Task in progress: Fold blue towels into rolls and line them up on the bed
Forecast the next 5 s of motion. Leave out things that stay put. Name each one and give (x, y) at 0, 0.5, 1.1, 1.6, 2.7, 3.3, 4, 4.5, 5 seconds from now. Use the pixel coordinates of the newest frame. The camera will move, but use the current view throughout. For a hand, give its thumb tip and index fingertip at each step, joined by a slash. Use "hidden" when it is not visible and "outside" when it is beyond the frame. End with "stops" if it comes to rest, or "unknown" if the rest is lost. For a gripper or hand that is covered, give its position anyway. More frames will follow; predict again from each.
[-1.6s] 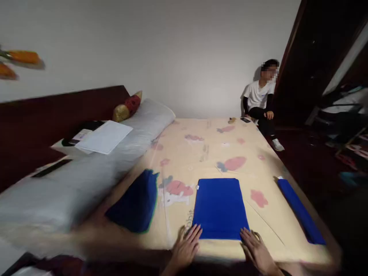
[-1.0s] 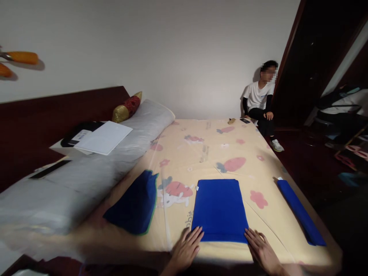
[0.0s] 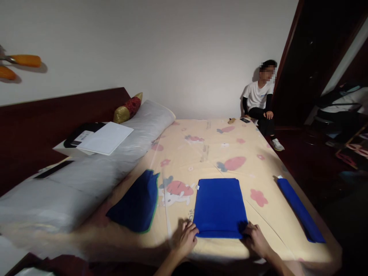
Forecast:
left hand: (193, 237)/(198, 235) (190, 237)/(194, 234) (210, 241)/(214, 234) (213, 238)/(218, 231) (201, 229)/(204, 220) (197, 230)/(199, 221) (193, 227)/(193, 230) (214, 230)/(218, 217) (194, 240)/(203, 231)

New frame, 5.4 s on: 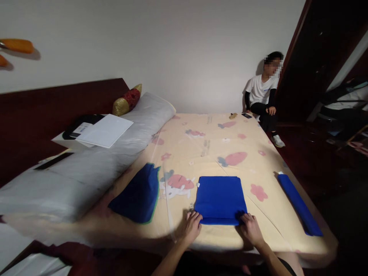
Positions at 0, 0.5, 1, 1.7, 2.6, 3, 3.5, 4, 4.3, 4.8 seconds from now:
left hand: (197, 223)/(203, 220) (211, 224)/(218, 216) (194, 222)/(202, 211) (199, 221)/(204, 212) (200, 223)/(206, 214) (200, 223)/(205, 218) (214, 225)/(219, 215) (204, 223)/(209, 214) (208, 223)/(211, 211) (207, 227)/(213, 218)
right hand: (245, 226)/(239, 222) (229, 225)/(222, 217) (244, 223)/(240, 213) (242, 223)/(238, 213) (244, 224)/(238, 216) (244, 225)/(239, 221) (229, 225)/(222, 217) (232, 224)/(230, 213) (234, 223)/(232, 212) (238, 229)/(232, 217)

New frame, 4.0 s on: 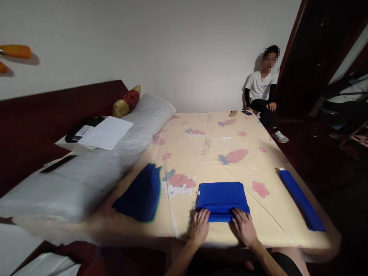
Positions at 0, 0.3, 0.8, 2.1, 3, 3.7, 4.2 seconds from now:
left hand: (207, 221)/(211, 212) (210, 221)/(213, 209) (209, 224)/(215, 216) (211, 225)/(219, 210) (201, 221)/(206, 214) (201, 222)/(206, 211) (206, 222)/(208, 211)
right hand: (234, 221)/(232, 211) (236, 220)/(234, 210) (240, 225)/(234, 215) (241, 228)/(235, 216) (247, 223)/(240, 217) (237, 223)/(235, 213) (249, 221)/(247, 212)

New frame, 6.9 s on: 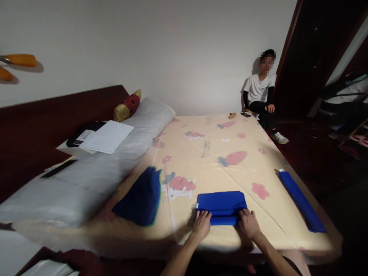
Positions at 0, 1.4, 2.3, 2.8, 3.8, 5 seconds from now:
left hand: (208, 222)/(213, 217) (203, 231)/(209, 218) (214, 224)/(216, 214) (221, 225)/(222, 211) (199, 228)/(204, 211) (196, 220)/(197, 209)
right hand: (241, 220)/(237, 215) (244, 230)/(237, 218) (228, 223)/(225, 213) (225, 222)/(224, 212) (247, 217)/(247, 207) (246, 217)/(245, 207)

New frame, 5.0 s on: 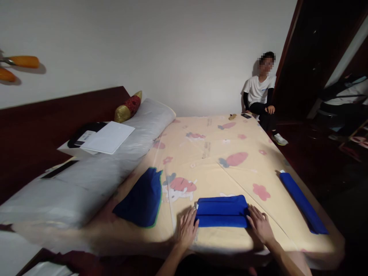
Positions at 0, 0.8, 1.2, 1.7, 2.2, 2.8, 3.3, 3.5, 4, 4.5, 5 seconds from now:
left hand: (197, 221)/(198, 211) (206, 221)/(210, 213) (210, 228)/(213, 215) (204, 233)/(210, 215) (200, 208)/(200, 207) (196, 204)/(198, 202) (207, 233)/(213, 221) (204, 226)/(207, 217) (218, 222)/(222, 208) (204, 227)/(213, 209) (207, 216)/(213, 210)
right hand: (247, 219)/(246, 209) (240, 220)/(237, 216) (233, 223)/(231, 213) (242, 209)/(240, 204) (246, 206)/(244, 200) (245, 201)/(244, 201) (241, 231)/(234, 220) (242, 223)/(238, 217) (224, 226)/(220, 212) unknown

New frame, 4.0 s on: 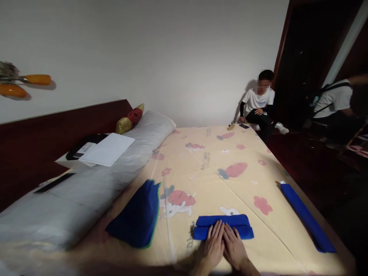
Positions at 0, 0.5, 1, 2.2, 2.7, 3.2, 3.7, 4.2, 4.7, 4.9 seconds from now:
plain blue towel: (223, 226) (223, 227) (222, 229) (222, 224) (234, 235) (247, 249) (285, 220) (290, 208) (293, 214) (293, 216)
blue towel with green trim: (137, 217) (137, 217) (137, 217) (137, 217) (137, 217) (137, 217) (137, 217) (137, 214) (137, 209) (150, 208)
left hand: (219, 240)/(223, 224) (205, 246)/(213, 225) (207, 233)/(213, 227) (200, 230)/(203, 218) unknown

